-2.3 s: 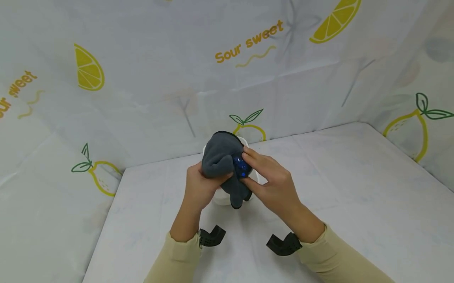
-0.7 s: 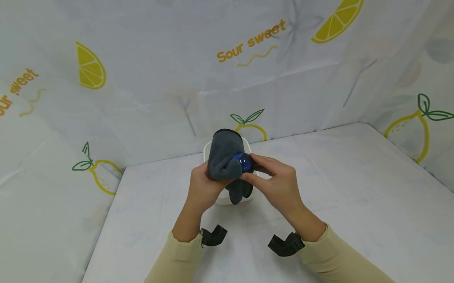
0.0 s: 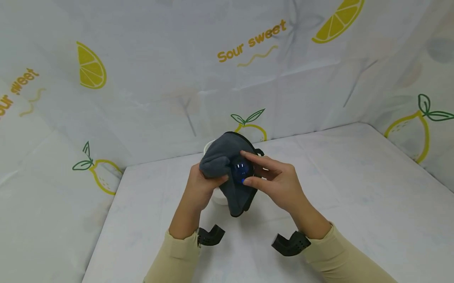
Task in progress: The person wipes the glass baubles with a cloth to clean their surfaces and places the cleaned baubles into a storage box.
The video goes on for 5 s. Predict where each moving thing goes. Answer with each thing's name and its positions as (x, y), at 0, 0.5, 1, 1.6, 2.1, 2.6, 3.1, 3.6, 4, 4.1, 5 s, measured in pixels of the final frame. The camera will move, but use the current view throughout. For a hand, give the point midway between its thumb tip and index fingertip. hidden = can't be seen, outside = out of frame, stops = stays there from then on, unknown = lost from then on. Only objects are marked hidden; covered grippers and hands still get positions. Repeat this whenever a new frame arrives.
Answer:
left hand: (234, 168) (234, 167) (236, 168) (242, 175) (242, 176) (235, 167) (240, 167) (234, 165) (231, 165) (232, 166) (231, 161)
right hand: (250, 169) (255, 165) (253, 167) (258, 173) (262, 179) (251, 179) (250, 174) (249, 173) (254, 171) (254, 168) (247, 174)

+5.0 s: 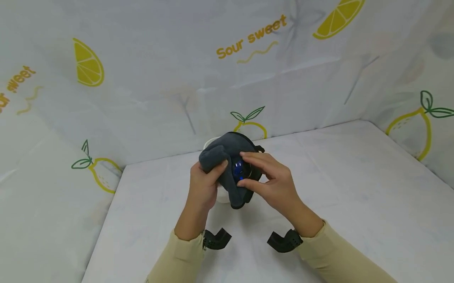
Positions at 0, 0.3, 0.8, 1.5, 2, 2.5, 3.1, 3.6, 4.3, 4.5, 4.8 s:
left hand: (231, 159) (229, 157) (233, 161) (232, 158) (234, 165) (242, 169) (238, 163) (227, 157) (230, 161) (233, 160) (236, 161)
right hand: (247, 172) (248, 170) (244, 169) (246, 173) (253, 165) (253, 163) (248, 168) (243, 173) (247, 170) stops

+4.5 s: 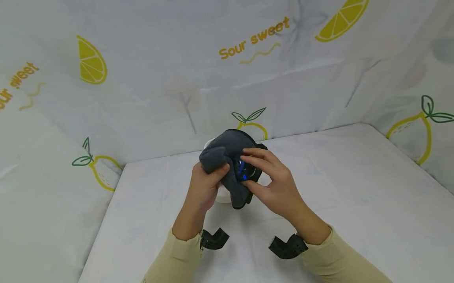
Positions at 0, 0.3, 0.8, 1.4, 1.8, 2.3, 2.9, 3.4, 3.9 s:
dark gray cloth: (228, 160) (229, 164) (224, 160) (231, 158) (233, 159) (227, 163) (207, 161) (180, 160) (191, 171)
blue glass bauble: (246, 168) (246, 167) (243, 167) (247, 165) (249, 170) (244, 170) (240, 168) (244, 163) (236, 168)
left hand: (234, 160) (236, 161) (230, 158) (240, 167) (242, 171) (232, 163) (212, 158) (184, 166) (193, 178)

